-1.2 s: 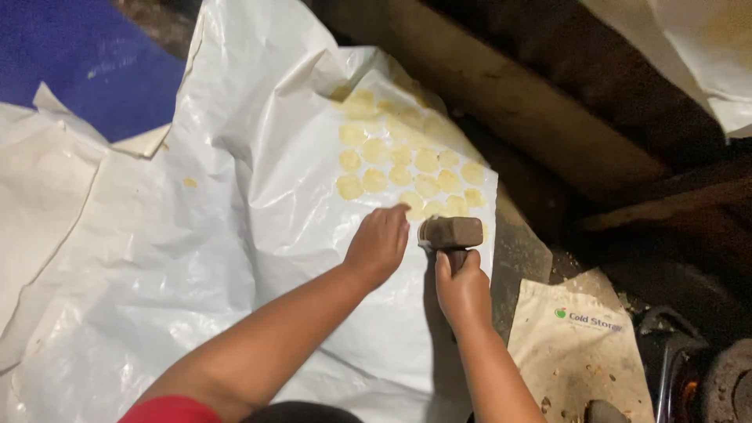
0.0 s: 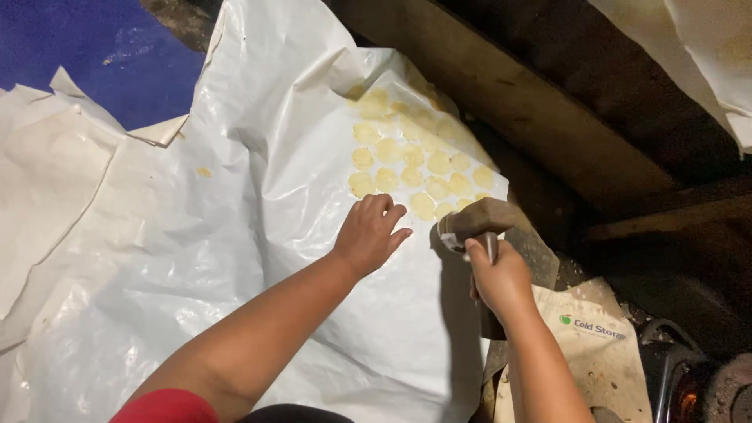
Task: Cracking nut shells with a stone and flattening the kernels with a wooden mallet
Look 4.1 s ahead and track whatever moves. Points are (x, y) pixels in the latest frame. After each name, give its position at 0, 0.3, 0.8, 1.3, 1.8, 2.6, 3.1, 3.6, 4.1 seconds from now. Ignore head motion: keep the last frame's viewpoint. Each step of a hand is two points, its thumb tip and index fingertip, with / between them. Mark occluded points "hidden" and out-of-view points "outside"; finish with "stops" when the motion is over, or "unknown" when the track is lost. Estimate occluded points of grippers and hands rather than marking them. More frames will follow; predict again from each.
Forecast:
wooden mallet: (482, 229) (455, 226) (478, 221) (558, 182) (446, 202) (461, 190) (419, 193) (509, 153) (434, 184)
left hand: (408, 232)/(402, 212) (390, 224)/(401, 216) (398, 227)/(404, 204) (398, 223)/(405, 200) (371, 228)/(378, 222) (385, 207)/(390, 184) (353, 226)/(362, 218) (389, 199)/(391, 173) (366, 193)/(358, 165)
right hand: (465, 245)/(476, 265) (443, 244)/(457, 257) (452, 240)/(472, 251) (518, 203)/(530, 199) (432, 221)/(447, 241) (440, 210)/(450, 228) (402, 214)/(426, 224) (473, 184)/(472, 186) (422, 205)/(446, 211)

